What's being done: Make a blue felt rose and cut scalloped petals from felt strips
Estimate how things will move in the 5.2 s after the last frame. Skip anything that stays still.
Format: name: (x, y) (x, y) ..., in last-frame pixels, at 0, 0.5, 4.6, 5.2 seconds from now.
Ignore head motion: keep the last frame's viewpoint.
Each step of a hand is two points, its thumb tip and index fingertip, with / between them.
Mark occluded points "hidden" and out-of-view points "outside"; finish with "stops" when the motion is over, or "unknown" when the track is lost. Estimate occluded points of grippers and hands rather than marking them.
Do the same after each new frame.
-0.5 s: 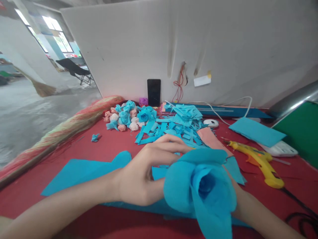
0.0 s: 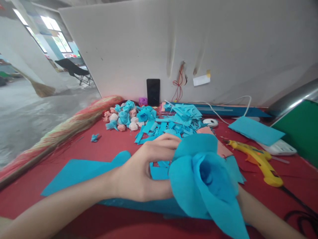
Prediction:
blue felt rose: (205, 179) (196, 155) (195, 152) (192, 152)
left hand: (190, 187)/(183, 189) (191, 171)/(185, 175) (190, 173)/(183, 173) (183, 156)/(174, 159)

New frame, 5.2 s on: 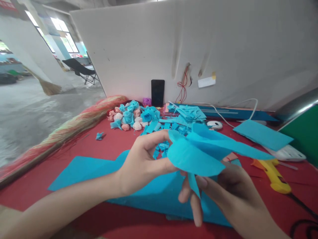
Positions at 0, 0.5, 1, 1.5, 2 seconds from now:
blue felt rose: (200, 154) (196, 151) (196, 150) (195, 156) (184, 152)
left hand: (192, 157)/(181, 160) (195, 155)/(181, 161) (199, 164)/(184, 171) (199, 179)/(196, 178) unknown
right hand: (193, 179)/(191, 206) (192, 168)/(176, 172) (191, 169)/(175, 168) (188, 181)/(179, 191) (186, 201)/(175, 179)

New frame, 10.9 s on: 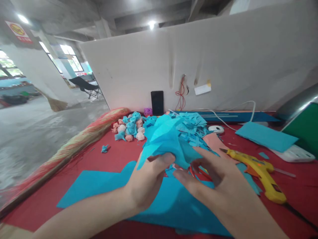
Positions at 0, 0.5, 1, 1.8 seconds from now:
blue felt rose: (165, 141) (169, 147) (170, 146) (172, 142)
left hand: (179, 151)/(173, 171) (182, 162)/(187, 169) (180, 159)/(183, 170) (178, 156)/(183, 168)
right hand: (171, 167)/(176, 160) (179, 171)/(175, 159) (183, 166)/(174, 160) (183, 170)/(167, 157)

